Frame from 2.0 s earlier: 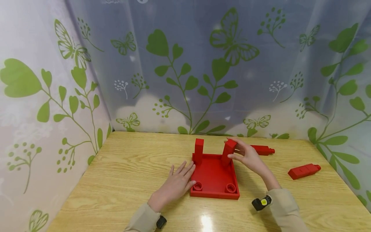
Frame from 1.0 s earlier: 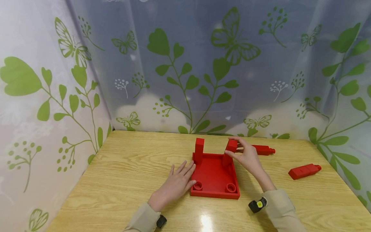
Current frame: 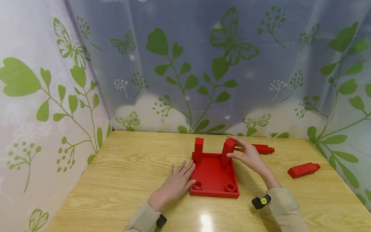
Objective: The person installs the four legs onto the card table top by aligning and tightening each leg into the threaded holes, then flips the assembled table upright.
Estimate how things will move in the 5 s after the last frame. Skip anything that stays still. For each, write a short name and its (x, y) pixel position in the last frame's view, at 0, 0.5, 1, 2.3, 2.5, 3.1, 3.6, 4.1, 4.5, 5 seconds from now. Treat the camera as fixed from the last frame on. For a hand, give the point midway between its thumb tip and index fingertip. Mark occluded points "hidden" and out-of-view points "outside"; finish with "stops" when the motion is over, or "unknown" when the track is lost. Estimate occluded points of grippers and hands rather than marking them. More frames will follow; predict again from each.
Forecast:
right hand: (225, 144) (225, 144) (224, 146) (226, 145) (226, 145) (226, 143) (226, 144) (227, 143) (228, 143) (236, 146)

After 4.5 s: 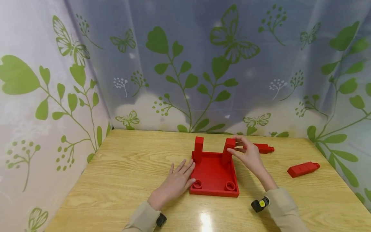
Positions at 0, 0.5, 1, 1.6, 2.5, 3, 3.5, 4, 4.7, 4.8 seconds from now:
red table leg: (262, 148) (262, 148) (253, 148) (254, 148) (255, 145) (254, 152) (247, 157) (227, 159) (202, 168) (200, 170)
right hand: (227, 142) (236, 146) (243, 144) (243, 146) (248, 141) (248, 143) (242, 148) (224, 151) (201, 159) (199, 160)

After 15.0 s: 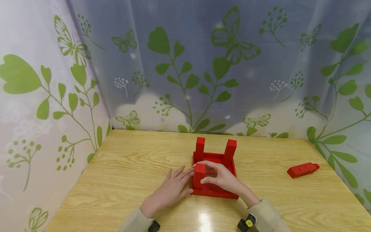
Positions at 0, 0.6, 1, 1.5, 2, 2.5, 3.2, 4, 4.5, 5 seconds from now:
red table leg: (303, 170) (303, 170) (303, 170) (303, 170) (303, 170) (300, 172) (297, 170) (291, 163) (280, 160) (263, 165)
right hand: (197, 169) (199, 169) (222, 162) (262, 156) (280, 161) (287, 169) (287, 169) (278, 156) (272, 150) (257, 153)

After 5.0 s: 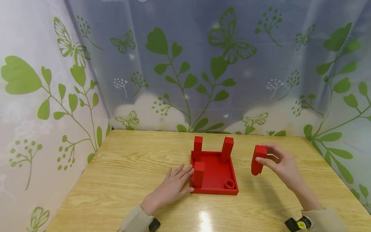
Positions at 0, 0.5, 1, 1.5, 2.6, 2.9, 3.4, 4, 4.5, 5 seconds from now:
red table leg: (259, 160) (245, 161) (236, 169) (232, 173) stops
right hand: (254, 150) (243, 153) (234, 160) (230, 165) (229, 167) (231, 167) (229, 167) (226, 168) (227, 166) (231, 166)

